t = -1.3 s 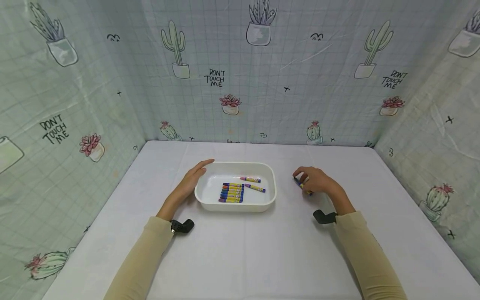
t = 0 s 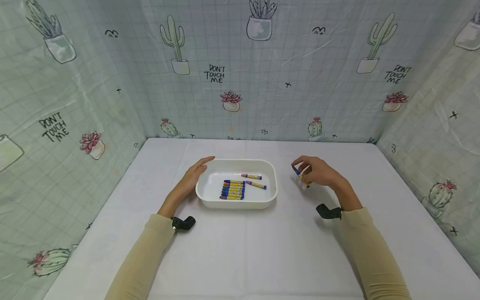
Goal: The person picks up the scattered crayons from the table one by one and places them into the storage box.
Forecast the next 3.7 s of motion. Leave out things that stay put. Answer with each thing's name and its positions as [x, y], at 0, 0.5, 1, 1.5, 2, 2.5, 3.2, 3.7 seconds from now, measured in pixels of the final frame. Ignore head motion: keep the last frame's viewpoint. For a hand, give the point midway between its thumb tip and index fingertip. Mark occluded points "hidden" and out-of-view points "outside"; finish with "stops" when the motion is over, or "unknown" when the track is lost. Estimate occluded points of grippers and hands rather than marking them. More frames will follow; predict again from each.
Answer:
dark green crayon with yellow wrapper: [301, 177] [296, 173] [275, 164] [249, 168] [240, 175] [238, 178] stops
right hand: [296, 173] [291, 168] [269, 161] [243, 168] [233, 175] [231, 179] stops

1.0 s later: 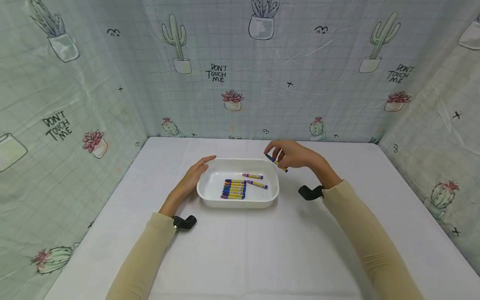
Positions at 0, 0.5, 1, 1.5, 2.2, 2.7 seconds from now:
dark green crayon with yellow wrapper: [277, 163] [251, 168] [242, 174] [239, 178] stops
right hand: [270, 161] [245, 168] [234, 174] [232, 179] stops

